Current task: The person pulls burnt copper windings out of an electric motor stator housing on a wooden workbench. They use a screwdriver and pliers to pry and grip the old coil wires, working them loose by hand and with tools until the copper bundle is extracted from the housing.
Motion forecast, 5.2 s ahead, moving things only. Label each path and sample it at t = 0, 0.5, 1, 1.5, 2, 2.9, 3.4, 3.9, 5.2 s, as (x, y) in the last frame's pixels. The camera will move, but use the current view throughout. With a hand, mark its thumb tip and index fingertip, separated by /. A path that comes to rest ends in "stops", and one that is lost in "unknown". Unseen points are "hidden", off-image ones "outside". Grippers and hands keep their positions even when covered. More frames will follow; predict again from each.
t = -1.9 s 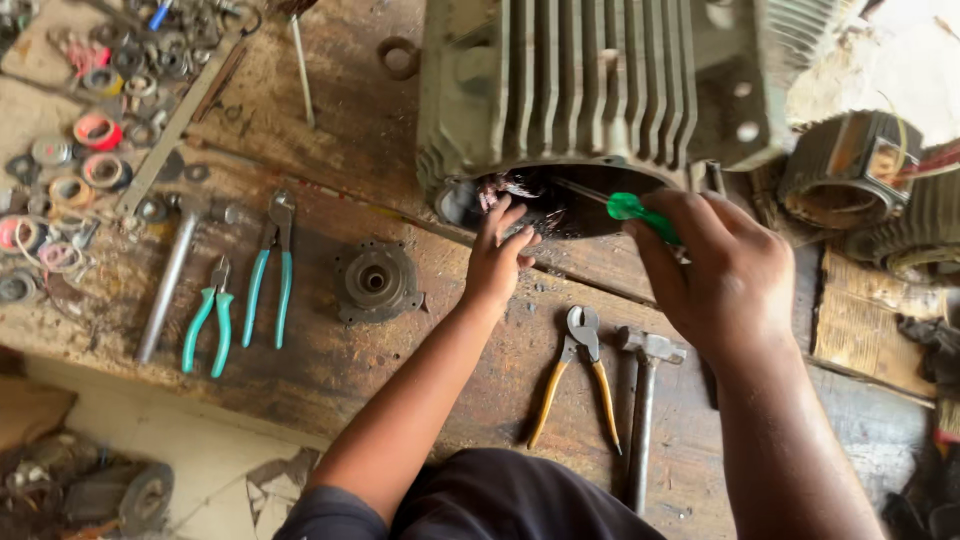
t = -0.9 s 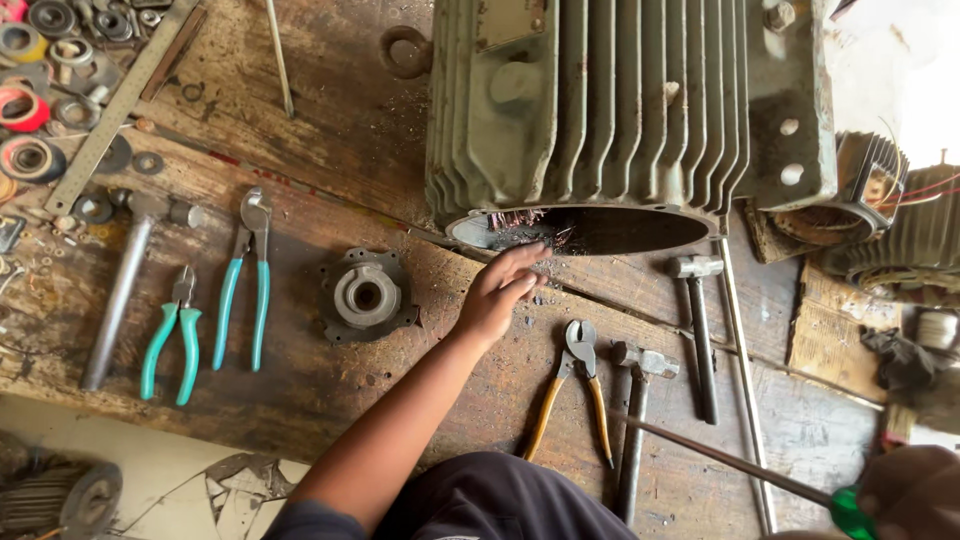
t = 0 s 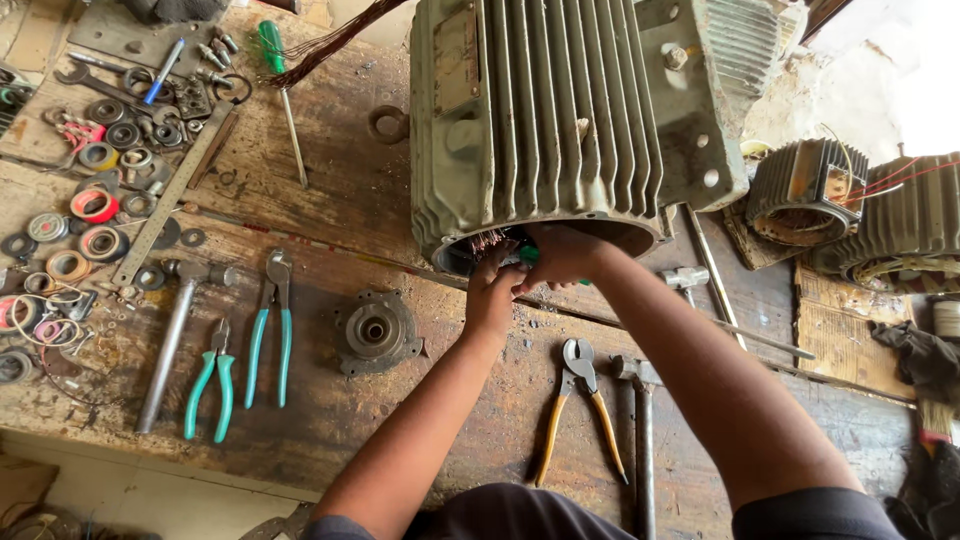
long green-handled screwdriver: (531, 255) (535, 248) (533, 265) (554, 272) (563, 274) (566, 262) (547, 254) (535, 256) (746, 492)
left hand: (518, 268)/(516, 238) (507, 260)/(509, 238) (508, 269)/(507, 243) (511, 279)/(514, 267) (523, 282)/(526, 271) (499, 241)/(504, 242) (477, 211)/(485, 211) (507, 230)/(483, 223) (487, 300)/(482, 227)
right hand: (522, 295)/(521, 249) (519, 278)/(518, 222) (529, 292)/(513, 227) (537, 293)/(535, 273) (548, 285)/(545, 264) (512, 276)/(499, 257) (504, 262)/(493, 248) (480, 249)/(481, 251) (702, 515)/(690, 461)

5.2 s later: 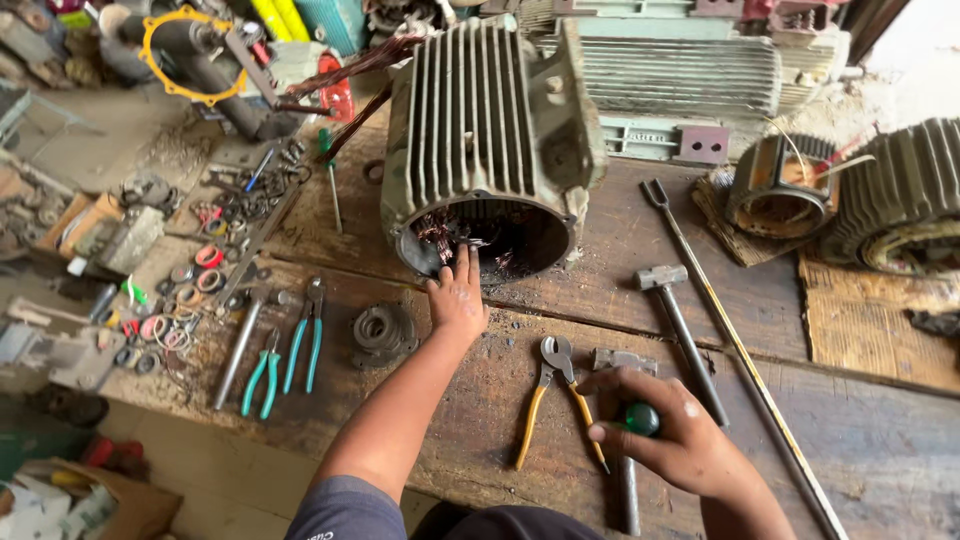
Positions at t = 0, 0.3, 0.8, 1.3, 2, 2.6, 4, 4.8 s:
long green-handled screwdriver: (641, 417) (691, 442) (726, 486) (691, 460) stops
yellow-handled cable cutters: (558, 390) (558, 390) (558, 390) (558, 390) (558, 390) (558, 390) (486, 365) (493, 294)
left hand: (479, 311)/(466, 247) (486, 320)/(467, 256) (478, 316)/(475, 252) (483, 352)/(495, 335) (241, 417)/(331, 401) (293, 369)/(287, 355) (502, 375)/(492, 371) (483, 319)/(478, 329)
right hand: (594, 435)/(584, 389) (647, 448)/(647, 404) outside/(748, 521) (606, 492)/(627, 457) (392, 402)/(411, 368) (518, 534)/(553, 528) (548, 444)/(536, 437) (511, 321)/(503, 329)

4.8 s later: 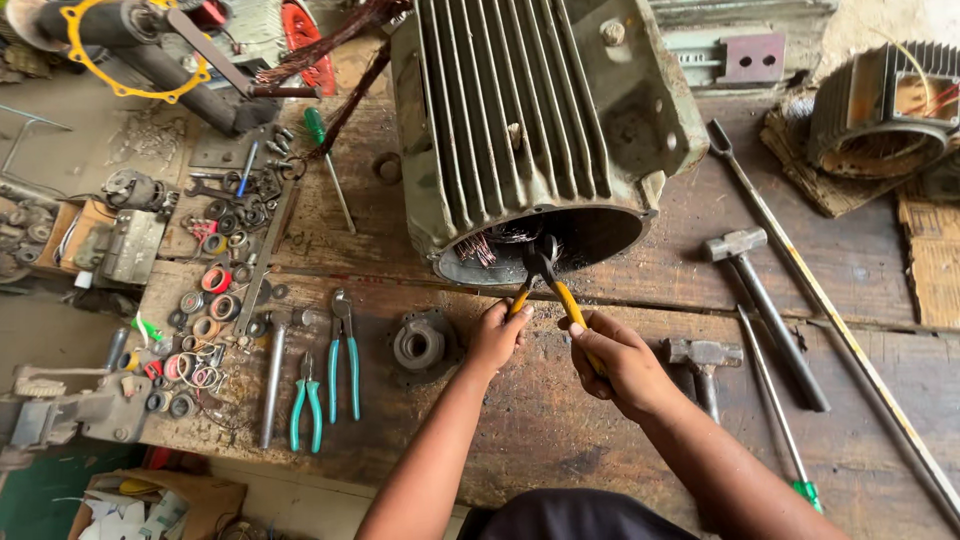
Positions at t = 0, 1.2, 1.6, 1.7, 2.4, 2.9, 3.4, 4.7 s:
yellow-handled cable cutters: (543, 285) (515, 291) (509, 289) (510, 291) (533, 333) (664, 400) (662, 418) (662, 418)
left hand: (531, 308)/(526, 318) (548, 317)/(530, 317) (536, 322)/(514, 323) (536, 321)/(507, 321) (530, 286)/(510, 225) (508, 279)/(497, 237) (491, 256)/(492, 241) (546, 368)/(646, 349)
right hand: (579, 328)/(569, 335) (498, 341)/(500, 327) (495, 329)/(492, 327) (496, 328)/(497, 326) (526, 379)/(521, 364) (655, 459)/(668, 417) (518, 279)/(533, 228) (656, 364)/(693, 314)

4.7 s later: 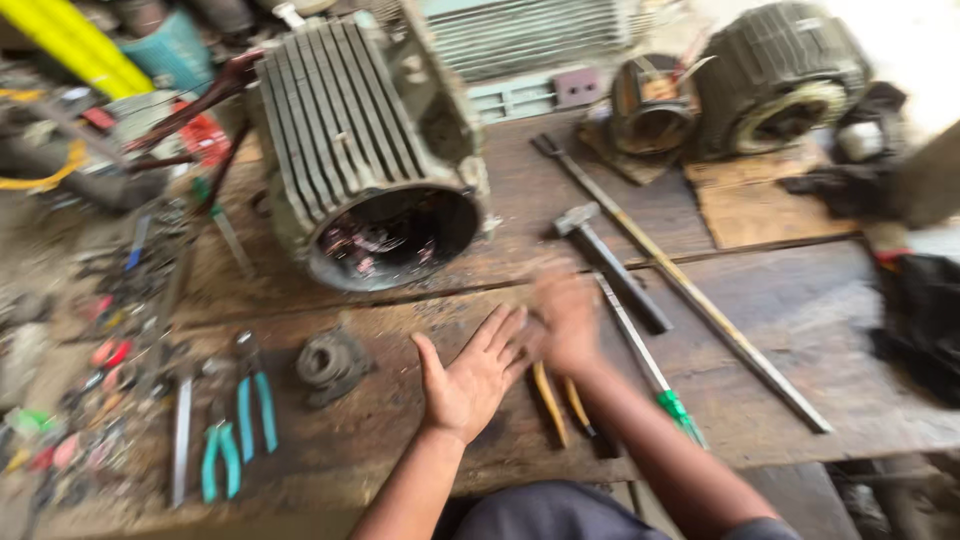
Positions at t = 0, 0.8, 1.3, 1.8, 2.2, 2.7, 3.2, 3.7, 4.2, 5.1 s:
steel-handled ball-peen hammer: (183, 428) (183, 428) (184, 413) (198, 412) (292, 420) (511, 357) (480, 330) (486, 259) (488, 253) (470, 251)
left hand: (418, 335)/(504, 307) (277, 500)/(291, 504) (218, 458)/(192, 457) (228, 436)/(225, 444) (323, 475)/(330, 463) (342, 328)/(328, 305) (347, 248)/(279, 238) (403, 281)/(402, 309) (410, 280)/(395, 307) (405, 279)/(392, 296)
right hand: (521, 321)/(539, 273) (591, 385)/(597, 362) (545, 388)/(561, 360) (426, 438)/(442, 413) (352, 471)/(359, 423) (538, 392)/(548, 382) (502, 365)/(501, 348) (504, 286)/(505, 291) (498, 274)/(503, 294) (492, 258)/(487, 282)

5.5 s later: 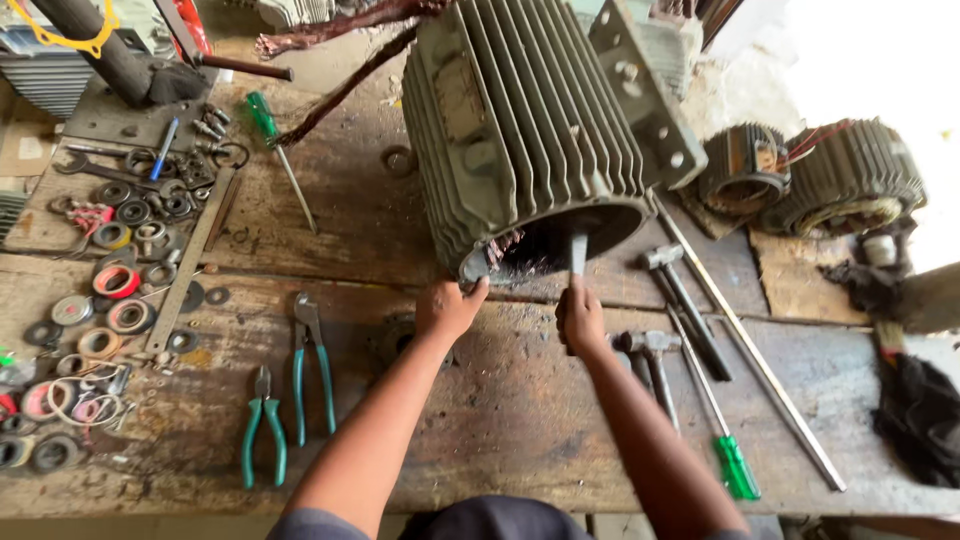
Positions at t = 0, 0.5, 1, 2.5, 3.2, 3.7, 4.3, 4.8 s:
steel-handled ball-peen hammer: (578, 262) (564, 253) (574, 263) (537, 282) (493, 255) (504, 252) (487, 282) (487, 284)
left hand: (491, 276)/(462, 298) (491, 277)/(462, 286) (492, 277)/(469, 287) (462, 261)/(422, 275) (444, 272)/(400, 289) (444, 271)/(396, 281) (409, 269)/(373, 274) (413, 251)/(381, 273)
right hand: (577, 273)/(567, 299) (575, 265)/(587, 278) (581, 274)/(595, 287) (549, 294)/(558, 303) (499, 265)/(488, 292) (498, 266)/(486, 291) (497, 302)/(486, 327) (494, 303)/(486, 329)

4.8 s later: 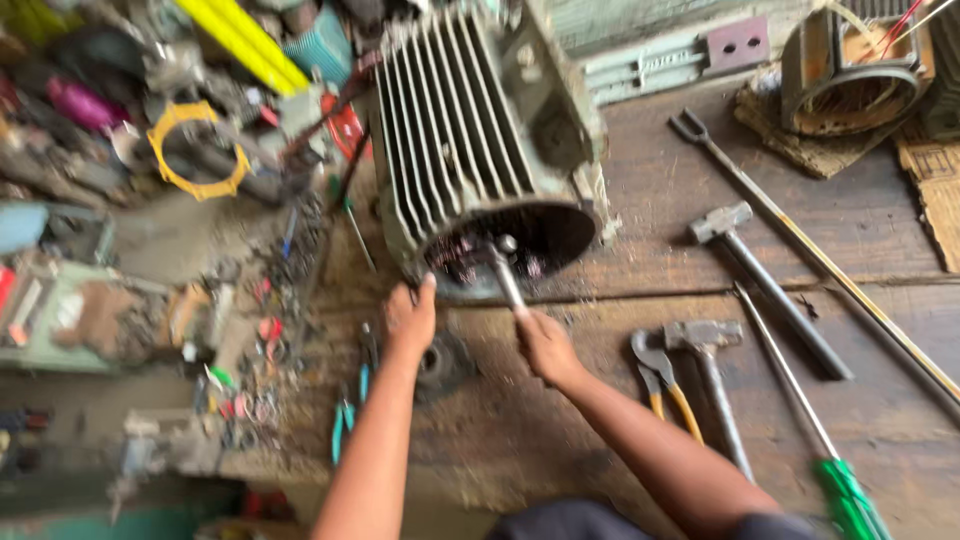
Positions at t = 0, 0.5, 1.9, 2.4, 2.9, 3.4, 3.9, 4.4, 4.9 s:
steel-handled ball-peen hammer: (511, 291) (534, 297) (496, 290) (525, 296) (547, 332) (687, 416) (790, 389) (771, 397) (789, 451)
left hand: (432, 274)/(418, 297) (431, 276)/(414, 298) (434, 282)/(418, 304) (440, 278)/(423, 298) (461, 288)/(437, 277) (433, 415)/(426, 388) (459, 482)/(452, 453) (567, 539)/(559, 502) (464, 488)/(568, 431)
right hand: (519, 309)/(519, 335) (524, 319)/(521, 348) (506, 302)/(501, 321) (525, 317)/(522, 343) (558, 352)/(555, 371) (698, 489)/(701, 481) (804, 437)/(820, 404) (755, 438)/(775, 412) (573, 433)/(583, 367)

